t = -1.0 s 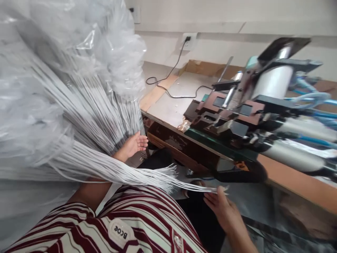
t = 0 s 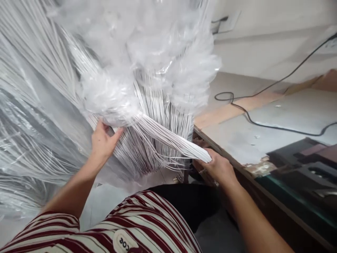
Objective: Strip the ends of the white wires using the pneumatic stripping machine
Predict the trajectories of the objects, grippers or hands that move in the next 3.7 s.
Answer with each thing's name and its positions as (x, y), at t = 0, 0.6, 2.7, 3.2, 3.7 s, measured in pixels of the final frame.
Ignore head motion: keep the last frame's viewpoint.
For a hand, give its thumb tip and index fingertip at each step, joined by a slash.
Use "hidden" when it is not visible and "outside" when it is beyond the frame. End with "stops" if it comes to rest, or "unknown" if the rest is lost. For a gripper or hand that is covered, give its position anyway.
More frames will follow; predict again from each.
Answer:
bundle of white wires: (168, 138) (169, 137) (181, 127) (158, 131) (155, 151)
right hand: (198, 158)/(199, 151) (192, 157)/(194, 152) outside (210, 173)/(175, 158) (223, 176)/(215, 172)

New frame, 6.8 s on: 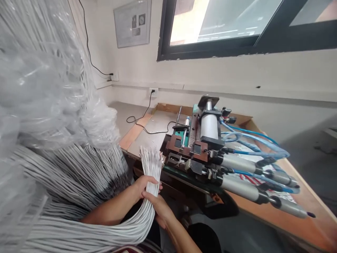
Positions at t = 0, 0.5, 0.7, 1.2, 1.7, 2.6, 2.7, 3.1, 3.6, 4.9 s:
bundle of white wires: (151, 191) (153, 197) (161, 199) (157, 182) (158, 182) (162, 175) (162, 174) (166, 174) (162, 171) (165, 176)
single white wire: hidden (166, 176) (177, 175) (181, 174) (180, 175) (184, 207) (185, 207) (186, 214) (185, 211) hidden
single white wire: hidden hidden hidden hidden hidden (183, 165) (184, 165) (186, 167) (193, 164) (205, 173)
single white wire: hidden hidden hidden hidden hidden hidden hidden (177, 161) (183, 162) (189, 164)
left hand: (158, 178)/(161, 181) (161, 193)/(163, 185) (173, 204)/(173, 190) (165, 179)/(163, 176) (169, 181)/(165, 175) (171, 172)/(171, 168) (171, 172)/(170, 167) (176, 175)/(175, 169) (171, 169)/(169, 163) (175, 175)/(174, 172)
right hand: (144, 192)/(142, 190) (165, 193)/(160, 183) (173, 192)/(166, 190) (179, 184)/(173, 184) (180, 182)/(174, 184) (183, 170)/(178, 173) (184, 169)/(179, 173) (175, 171)/(172, 173) (182, 167)/(180, 175) (178, 168)/(173, 172)

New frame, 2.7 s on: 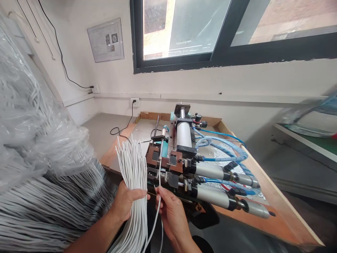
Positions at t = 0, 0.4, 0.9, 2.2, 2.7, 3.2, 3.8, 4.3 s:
bundle of white wires: (137, 197) (141, 196) (137, 193) (141, 199) (135, 202) (135, 203) (136, 202) (137, 197)
single white wire: (162, 232) (162, 242) (161, 238) hidden hidden hidden hidden hidden
single white wire: (160, 181) (162, 184) (168, 179) (178, 189) (183, 203) (180, 200) hidden hidden
single white wire: hidden (152, 179) (159, 178) (163, 181) (177, 203) (175, 201) hidden hidden
single white wire: hidden hidden hidden (151, 176) (158, 190) (157, 189) hidden hidden
left hand: (146, 192)/(146, 186) (151, 196)/(150, 188) (146, 189)/(145, 181) (151, 195)/(150, 191) (145, 198)/(143, 195) (145, 199)/(144, 194) (146, 198)/(145, 188) (146, 193)/(145, 186)
right hand: (159, 187)/(156, 191) (150, 191)/(149, 192) (157, 184)/(158, 193) (153, 186)/(150, 191) (155, 208)/(154, 215) (154, 207)/(156, 220) (148, 227)/(151, 228) (155, 187)/(152, 191)

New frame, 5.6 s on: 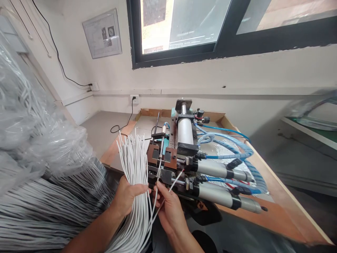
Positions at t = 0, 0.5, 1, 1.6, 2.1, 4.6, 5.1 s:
bundle of white wires: (138, 193) (137, 195) (136, 198) (132, 195) (134, 203) (134, 220) (134, 226)
single white wire: (175, 182) (175, 187) (180, 195) (181, 203) (163, 210) hidden hidden
single white wire: (158, 174) (171, 185) (178, 192) (178, 201) (161, 205) hidden hidden
single white wire: hidden (152, 178) (157, 177) (159, 187) (152, 193) hidden hidden
right hand: (158, 182)/(157, 187) (153, 190)/(149, 193) (158, 191)/(155, 195) (156, 203)/(156, 212) (150, 212)/(149, 220) unknown

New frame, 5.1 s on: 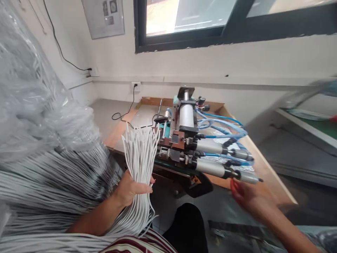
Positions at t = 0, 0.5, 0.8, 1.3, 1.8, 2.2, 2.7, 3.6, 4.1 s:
bundle of white wires: (140, 188) (144, 195) (144, 194) (143, 192) (136, 183) (132, 172) (135, 163) (141, 182) (145, 200)
red-handled cutters: hidden (185, 218) (183, 217) (197, 210) hidden hidden hidden hidden hidden
single white wire: hidden (156, 193) (156, 193) (153, 191) (149, 197) (147, 180) (161, 155) (152, 174) (158, 198)
left hand: (152, 190)/(152, 179) (156, 200)/(157, 189) (156, 201)/(157, 188) (155, 197)/(154, 186) (148, 178)/(145, 172) (140, 162)/(139, 159) (143, 160)/(141, 156) (155, 181)/(152, 171) (158, 207)/(158, 195)

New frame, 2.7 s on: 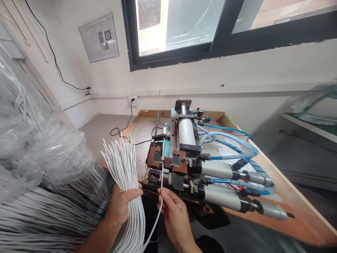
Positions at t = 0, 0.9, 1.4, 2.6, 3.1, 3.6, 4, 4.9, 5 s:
bundle of white wires: (132, 197) (138, 227) outside (123, 218) (134, 192) (139, 196) (142, 205) (140, 198) (141, 201)
single white wire: (162, 184) (152, 215) outside (164, 225) (163, 179) (160, 191) (160, 230) (162, 234) (161, 238)
single white wire: hidden hidden hidden hidden hidden hidden (154, 173) (162, 177) (161, 176)
left hand: (141, 192)/(139, 186) (155, 226)/(151, 211) outside/(160, 250) (133, 201)/(132, 198) (142, 183)/(140, 180) (150, 191)/(147, 184) (155, 198)/(152, 189) (152, 191)/(148, 182) (153, 194)/(149, 179)
right hand: (162, 189)/(157, 192) (160, 221)/(159, 232) (161, 246)/outside (162, 235)/(158, 232) (162, 187)/(159, 185) (159, 201)/(159, 210) (155, 193)/(150, 193) (162, 184)/(162, 186) (161, 185)/(161, 187)

